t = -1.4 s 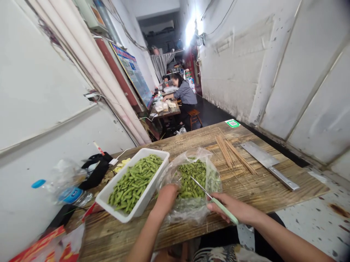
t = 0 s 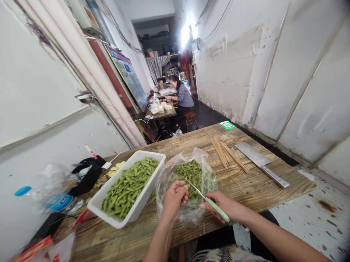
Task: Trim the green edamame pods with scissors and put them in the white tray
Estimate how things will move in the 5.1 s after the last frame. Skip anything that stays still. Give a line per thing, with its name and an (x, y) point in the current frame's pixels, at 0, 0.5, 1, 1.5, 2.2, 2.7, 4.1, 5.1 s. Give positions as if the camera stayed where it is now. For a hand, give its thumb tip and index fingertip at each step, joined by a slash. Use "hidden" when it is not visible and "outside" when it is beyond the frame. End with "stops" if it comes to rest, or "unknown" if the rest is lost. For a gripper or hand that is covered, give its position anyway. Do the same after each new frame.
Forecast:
green edamame pod: (184, 191) (187, 193) (192, 191) hidden hidden hidden hidden hidden
green edamame pod: hidden hidden hidden hidden (187, 187) (188, 188) (190, 197) hidden
left hand: (189, 186)/(186, 185) (189, 186)/(188, 187) (192, 190)/(195, 196) (180, 186)/(179, 184) (191, 185)/(191, 189) (190, 188)/(190, 191) (191, 188)/(191, 193) (182, 186)/(187, 187)

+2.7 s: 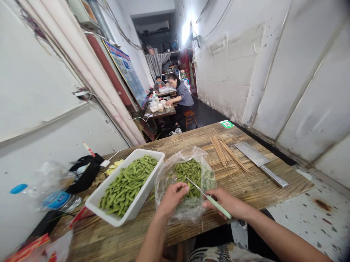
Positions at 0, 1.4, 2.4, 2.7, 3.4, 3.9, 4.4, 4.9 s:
green edamame pod: (187, 186) (189, 196) hidden hidden hidden hidden hidden hidden
green edamame pod: hidden hidden hidden hidden (184, 184) (184, 185) (190, 191) hidden
left hand: (189, 187)/(189, 189) (191, 187)/(190, 191) (181, 185)/(186, 186) (183, 186)/(186, 186) (188, 184)/(188, 188) (188, 182)/(188, 180) (192, 187)/(193, 196) (177, 177)/(180, 177)
right hand: (202, 205)/(209, 206) (202, 201)/(207, 207) (204, 200)/(208, 203) (205, 201)/(206, 203) (203, 210)/(205, 208) (200, 202)/(205, 204) (202, 210)/(201, 203) (205, 199)/(206, 198)

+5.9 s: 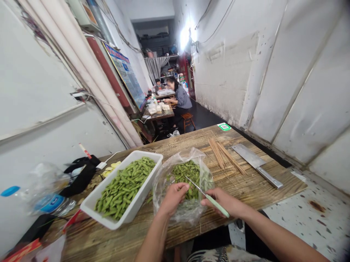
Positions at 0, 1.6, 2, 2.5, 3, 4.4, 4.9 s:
green edamame pod: hidden hidden (180, 177) (184, 184) (179, 181) hidden hidden
left hand: (190, 185)/(190, 191) (175, 177)/(176, 176) (181, 177)/(180, 177) (188, 185)/(186, 186) (183, 180)/(180, 184) (163, 172)/(165, 171) (188, 179)/(189, 180)

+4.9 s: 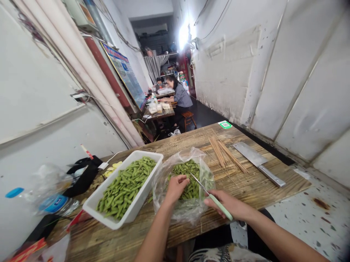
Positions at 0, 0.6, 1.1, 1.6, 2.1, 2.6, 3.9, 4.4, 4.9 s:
scissors with pale green handles: (211, 196) (208, 195) (206, 194) (207, 192) (205, 193) (203, 194) (206, 199) (203, 198) (205, 196)
green edamame pod: hidden hidden hidden hidden hidden hidden (181, 188) (181, 186) (177, 181)
left hand: (188, 179)/(190, 179) (188, 180)/(190, 185) (185, 180)/(184, 179) (186, 180)/(187, 176) (188, 185)/(186, 181) (187, 186)/(185, 183) (184, 186)/(184, 185) (186, 186)/(184, 184) (177, 182)/(175, 177)
right hand: (204, 202)/(206, 203) (200, 203)/(206, 204) (200, 200)/(206, 203) (201, 198)/(203, 199) (198, 201)/(202, 203) (196, 201)/(205, 204) (199, 206)/(204, 210) (197, 205)/(204, 209) (199, 202)/(205, 205)

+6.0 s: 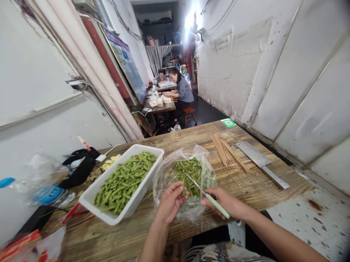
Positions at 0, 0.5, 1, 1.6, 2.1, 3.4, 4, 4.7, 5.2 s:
left hand: (185, 186)/(183, 183) (193, 187)/(195, 188) (188, 182)/(188, 182) (191, 186)/(193, 187) (187, 179)/(185, 179) (188, 183)/(188, 183) (181, 183)/(182, 184) (195, 185)/(194, 189) (191, 180)/(192, 179)
right hand: (200, 203)/(207, 205) (204, 199)/(206, 202) (203, 203)/(205, 203) (206, 202)/(207, 203) (205, 204)/(209, 207) (203, 207)/(205, 207) (200, 209)/(208, 211) (206, 197)/(207, 199) (206, 204)/(208, 204)

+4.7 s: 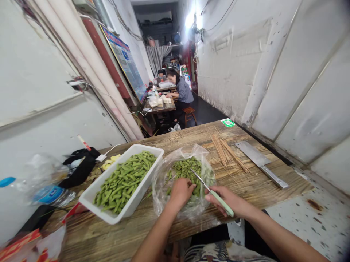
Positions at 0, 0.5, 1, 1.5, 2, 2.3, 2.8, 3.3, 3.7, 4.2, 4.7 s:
scissors with pale green handles: (211, 191) (211, 195) (208, 196) (207, 197) (208, 194) (208, 196) (206, 199) (211, 191) (213, 190) (211, 191) (209, 194)
green edamame pod: hidden (186, 179) (184, 181) (186, 182) (182, 180) (183, 182) (189, 190) hidden hidden hidden hidden
green edamame pod: hidden hidden hidden hidden hidden hidden hidden hidden (195, 179) (190, 180) (190, 186)
left hand: (194, 185)/(193, 188) (190, 180)/(191, 179) (188, 181)/(187, 180) (189, 183)/(187, 182) (182, 180)/(180, 182) (189, 183)/(184, 175) (192, 187)/(191, 197) (186, 181)/(187, 183) (199, 179)/(198, 180) (193, 181)/(191, 181) (193, 183)/(188, 189)
right hand: (205, 196)/(206, 198) (205, 203)/(207, 203) (202, 202)/(207, 207) (201, 203)/(209, 209) (202, 199)/(202, 201) (201, 206)/(202, 204) (203, 212)/(201, 207) (204, 199)/(206, 199) (207, 194)/(208, 196) (205, 196)/(208, 198) (202, 200)/(208, 204)

